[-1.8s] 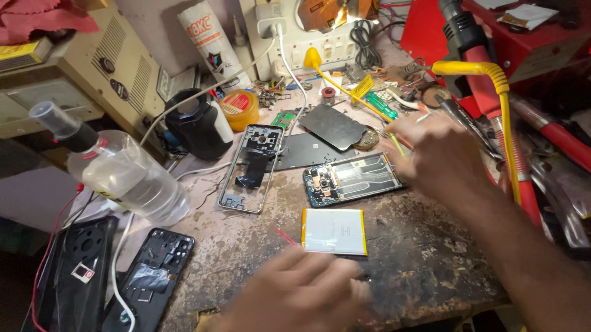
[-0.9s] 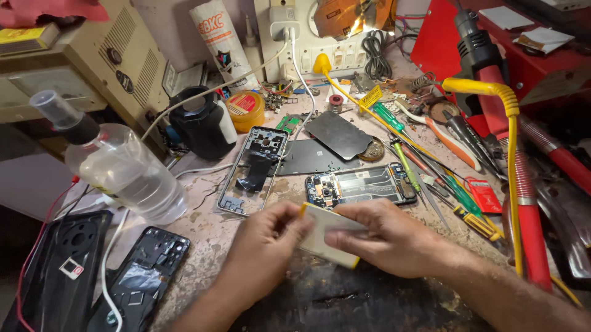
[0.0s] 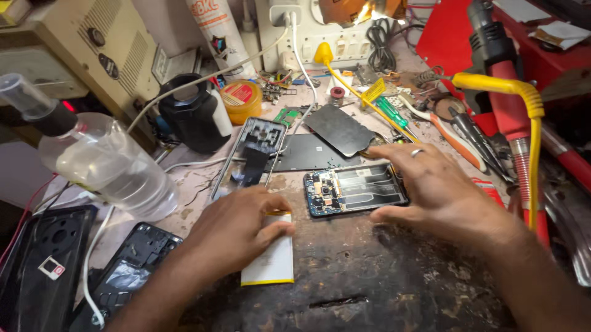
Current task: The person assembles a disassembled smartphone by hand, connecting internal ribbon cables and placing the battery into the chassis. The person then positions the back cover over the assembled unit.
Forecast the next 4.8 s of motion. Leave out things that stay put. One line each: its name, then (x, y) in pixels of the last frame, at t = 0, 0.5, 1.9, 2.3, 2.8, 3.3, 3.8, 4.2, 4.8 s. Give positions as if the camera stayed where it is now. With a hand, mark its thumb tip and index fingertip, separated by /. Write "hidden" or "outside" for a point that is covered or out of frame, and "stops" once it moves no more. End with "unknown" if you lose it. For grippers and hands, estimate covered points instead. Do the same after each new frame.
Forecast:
white battery with yellow edges: (268, 249) (254, 260) stops
open smartphone chassis with circuit boards and ribbon cables: (356, 189) (355, 199) (330, 192) (330, 195) (332, 205) stops
left hand: (291, 231)/(286, 212) (302, 210)/(286, 180) (336, 214)/(332, 187) (330, 218)/(321, 173) (334, 239)/(310, 161) (333, 244)/(310, 163) (340, 246)/(314, 168) (352, 260)/(341, 196) (355, 262)/(344, 200)
right hand: (378, 221)/(374, 152) (374, 230)/(364, 153) (376, 218)/(362, 199) (371, 216)/(357, 201) (371, 226)/(365, 208) (375, 231)/(366, 206) (381, 251)/(397, 246) (376, 247)/(391, 248) (378, 244)/(389, 244)

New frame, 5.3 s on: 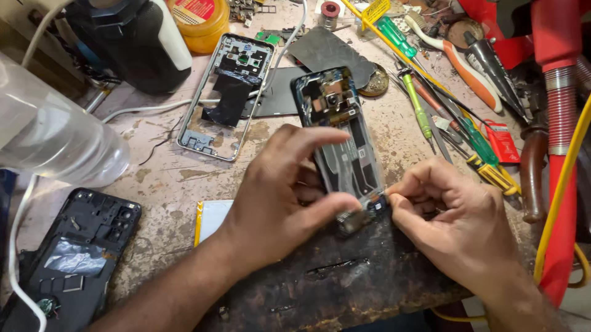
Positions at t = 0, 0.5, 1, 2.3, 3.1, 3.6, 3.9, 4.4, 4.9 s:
open smartphone chassis with circuit boards and ribbon cables: (339, 150) (337, 132) (331, 143) (327, 159) (333, 159) (329, 157) (332, 155) (335, 151) (342, 149)
left hand: (358, 203)/(345, 136) (337, 180)/(276, 72) (331, 175)/(312, 102) (325, 176)/(319, 131) (337, 180)/(324, 123) (335, 172)/(321, 126) (323, 161)/(318, 121) (322, 161)/(325, 119) (325, 165)/(328, 118)
right hand: (395, 205)/(399, 194) (399, 202)/(399, 174) (414, 199)/(395, 175) (382, 213)/(384, 197) (363, 227)/(360, 214) (359, 217)/(372, 204) (362, 206)/(376, 192) (366, 200)/(384, 168) (376, 202)/(388, 152)

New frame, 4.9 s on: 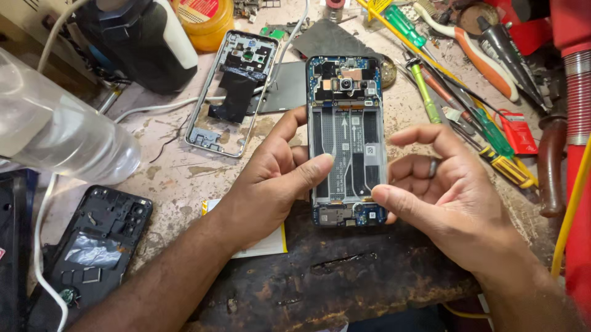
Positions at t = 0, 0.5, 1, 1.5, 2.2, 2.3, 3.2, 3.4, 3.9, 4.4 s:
open smartphone chassis with circuit boards and ribbon cables: (346, 142) (350, 142) (350, 146) (348, 150) (349, 167) (349, 173) (360, 192) (363, 195) (373, 197) (370, 202)
left hand: (328, 157)/(332, 111) (328, 161)/(330, 112) (330, 163)/(332, 115) (330, 162)/(333, 113) (327, 150)/(339, 113) (323, 151)/(333, 116) (334, 213)/(373, 166) (320, 202)/(380, 162) (327, 211)/(384, 159) (339, 223)/(387, 163)
right hand: (382, 194)/(394, 144) (385, 195)/(390, 145) (382, 195)/(388, 144) (385, 195)/(388, 145) (375, 229)/(376, 206) (380, 230)/(381, 211) (362, 226)/(375, 211) (366, 227)/(377, 210) (375, 240)/(384, 223) (370, 243)/(386, 221)

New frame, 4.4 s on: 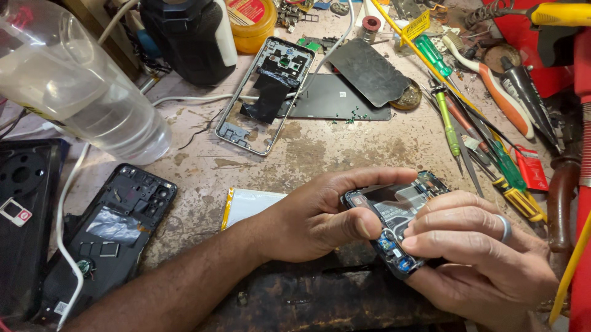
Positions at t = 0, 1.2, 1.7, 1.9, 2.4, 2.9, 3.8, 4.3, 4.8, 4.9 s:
open smartphone chassis with circuit boards and ribbon cables: (399, 214) (407, 207) (399, 210) (399, 212) (402, 213) (400, 203) (385, 183) (391, 174) stops
left hand: (375, 229)/(415, 179) (382, 224)/(410, 173) (390, 218)/(412, 174) (389, 212)/(410, 178) (390, 211)/(411, 179) (387, 206)/(405, 164) (382, 193)/(385, 148) (384, 189)/(387, 134) (370, 163)/(389, 139) (365, 160)/(390, 139)
right hand: (392, 254)/(415, 234) (396, 247)/(406, 236) (389, 240)/(410, 228) (390, 247)/(415, 239) (390, 255)/(412, 239) (393, 239)/(410, 223) (398, 235)/(406, 221) (380, 239)/(418, 224) (399, 220)/(414, 218) (401, 219)/(415, 217)

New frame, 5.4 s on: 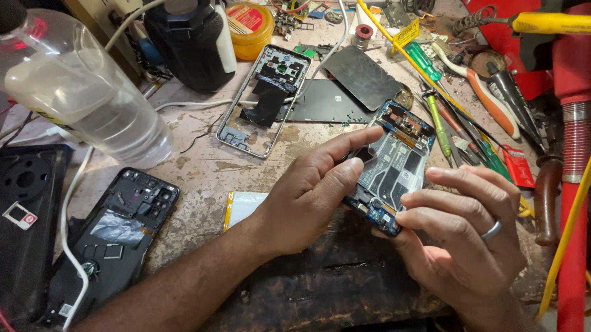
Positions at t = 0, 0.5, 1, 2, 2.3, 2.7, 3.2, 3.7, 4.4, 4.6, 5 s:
open smartphone chassis with circuit boards and ribbon cables: (392, 168) (385, 146) (361, 193) (363, 207) (370, 193) (378, 178) (374, 179) (364, 182) (358, 192) stops
left hand: (358, 166)/(380, 136) (356, 167)/(344, 103) (370, 179)/(377, 179) (358, 194)/(362, 191) (369, 194)/(374, 187) (374, 197)/(378, 178) (368, 197)/(371, 178) (362, 184)/(365, 164) (352, 158)/(374, 159) (351, 161)/(370, 163) (362, 173)/(373, 162)
right hand: (388, 218)/(408, 215) (390, 246)/(466, 158) (393, 193)/(394, 140) (373, 181)/(382, 165) (389, 169)/(400, 137) (406, 168)/(387, 114) (397, 156)/(388, 119) (385, 159)/(379, 109) (382, 168)/(374, 118) stops

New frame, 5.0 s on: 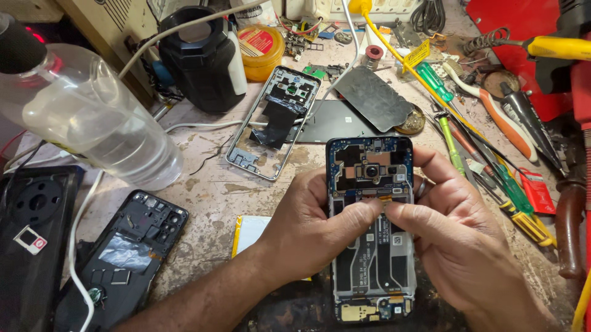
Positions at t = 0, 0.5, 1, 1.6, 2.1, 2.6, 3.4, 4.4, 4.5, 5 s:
left hand: (377, 208)/(388, 195) (374, 213)/(388, 196) (376, 219)/(386, 200) (370, 219)/(375, 206) (364, 218)/(372, 202) (365, 218)/(375, 203) (362, 218)/(372, 205) (366, 207)/(376, 190) (365, 207)/(376, 186) (369, 211)/(383, 187)
right hand: (399, 207)/(389, 152) (406, 212)/(391, 159) (388, 213)/(393, 164) (387, 214)/(388, 170) (391, 212)/(387, 173) (384, 211)/(380, 172) (387, 212)/(381, 166) (395, 219)/(428, 126) (383, 217)/(406, 137) (393, 199)/(418, 131)

